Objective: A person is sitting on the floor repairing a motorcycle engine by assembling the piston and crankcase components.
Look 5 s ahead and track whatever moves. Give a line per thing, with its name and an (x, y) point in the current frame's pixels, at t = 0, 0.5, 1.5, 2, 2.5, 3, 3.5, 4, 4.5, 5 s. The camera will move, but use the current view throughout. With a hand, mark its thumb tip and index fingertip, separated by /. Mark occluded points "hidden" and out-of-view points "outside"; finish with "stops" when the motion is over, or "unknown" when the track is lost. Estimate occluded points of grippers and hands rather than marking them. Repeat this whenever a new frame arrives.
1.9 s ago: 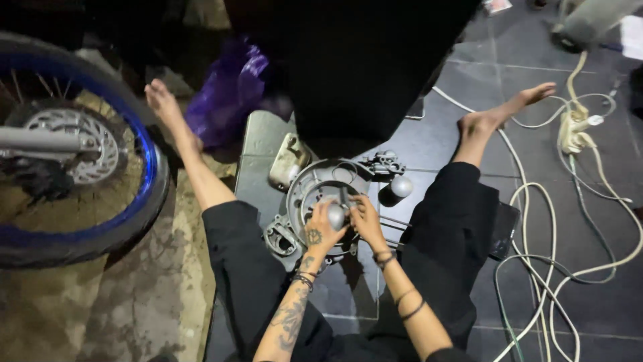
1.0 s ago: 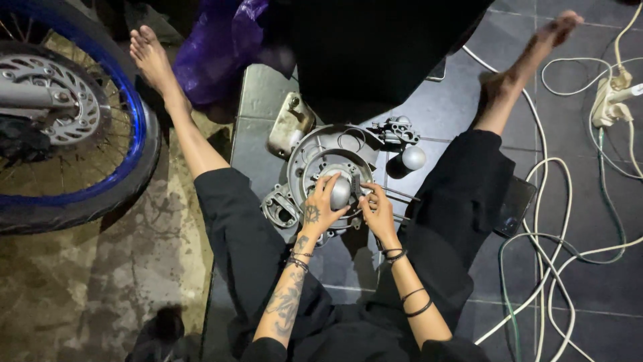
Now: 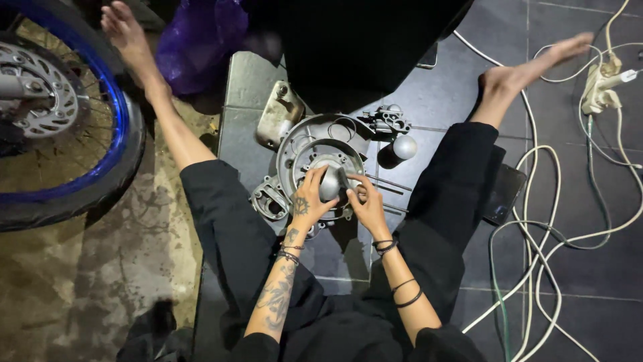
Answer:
small dark flat scraper: (345, 179) (345, 172) (346, 173) (343, 173) (337, 177) (340, 170) (341, 170) (343, 168) (335, 162) (337, 161)
right hand: (350, 192)/(349, 177) (351, 184)/(348, 171) (350, 189)/(349, 177) (349, 187)/(346, 175) (344, 191)/(342, 178) (344, 184)/(344, 172) (346, 186)/(344, 173) (348, 184)/(346, 171) (342, 176)/(340, 164) (342, 175)/(341, 163)

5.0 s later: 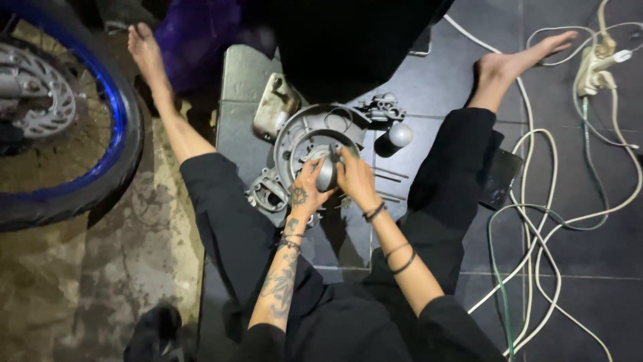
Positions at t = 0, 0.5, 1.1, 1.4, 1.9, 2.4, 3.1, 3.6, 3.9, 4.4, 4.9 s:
small dark flat scraper: (335, 154) (409, 122) (404, 119) (383, 158) (375, 163) (358, 202) (365, 210) (375, 192) (364, 191) (364, 215) (386, 155)
silver domed metal cylinder: (400, 135) (402, 140) (394, 137) (377, 172) (370, 179) (354, 215) (338, 230) (324, 229) (349, 226) (349, 220) (352, 214)
left hand: (336, 191)/(325, 158) (334, 190)/(323, 158) (332, 186)/(317, 163) (347, 196)/(332, 165) (351, 200)/(336, 165) (356, 224)/(346, 200) (353, 239)/(330, 215) (341, 238)/(320, 213) (354, 243)/(346, 214) (354, 237)/(346, 210) (339, 205)/(331, 192)
right hand: (341, 168)/(339, 156) (389, 140)/(407, 128) (384, 142)/(404, 131) (367, 177)/(385, 162) (359, 187)/(372, 164) (348, 226)/(355, 194) (371, 225)/(373, 208) (390, 205)/(384, 196) (375, 205)/(371, 196) (375, 227)/(370, 216) (382, 165)/(391, 154)

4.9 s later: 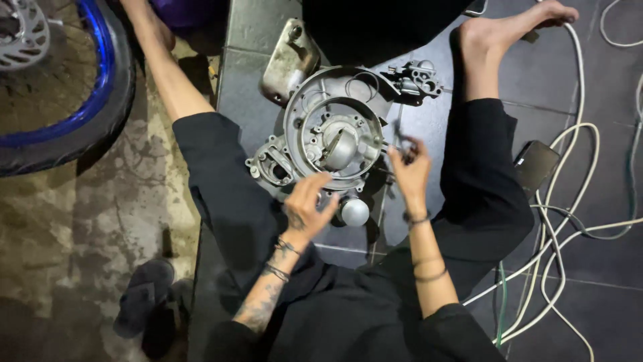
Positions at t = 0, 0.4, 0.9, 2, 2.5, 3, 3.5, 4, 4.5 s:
small dark flat scraper: (399, 138) (420, 63) (430, 71) (415, 204) (394, 199) (396, 204) (405, 174) (394, 170) (391, 193)
small cast metal engine part: (416, 80) (411, 73) (417, 78) (392, 206) (382, 199) (384, 197) (374, 200) stops
spark plug: hidden hidden hidden (293, 31) (286, 27) (280, 64) (359, 178) (343, 178) (350, 195)
left hand: (339, 195)/(332, 179) (345, 206)/(340, 189) (360, 203)/(359, 186) (293, 45)/(295, 15) (277, 38)/(284, 26) (263, 53)/(268, 48) (362, 183)/(345, 152) (359, 189)/(351, 175) (365, 205)/(351, 189)
right hand: (392, 149)/(404, 138) (416, 93)/(429, 62) (418, 97)/(440, 81) (389, 223)/(408, 219) (378, 221)/(401, 200) (380, 224)/(404, 203) (376, 193)/(391, 174) (388, 191)/(379, 188) (393, 183)/(392, 174)

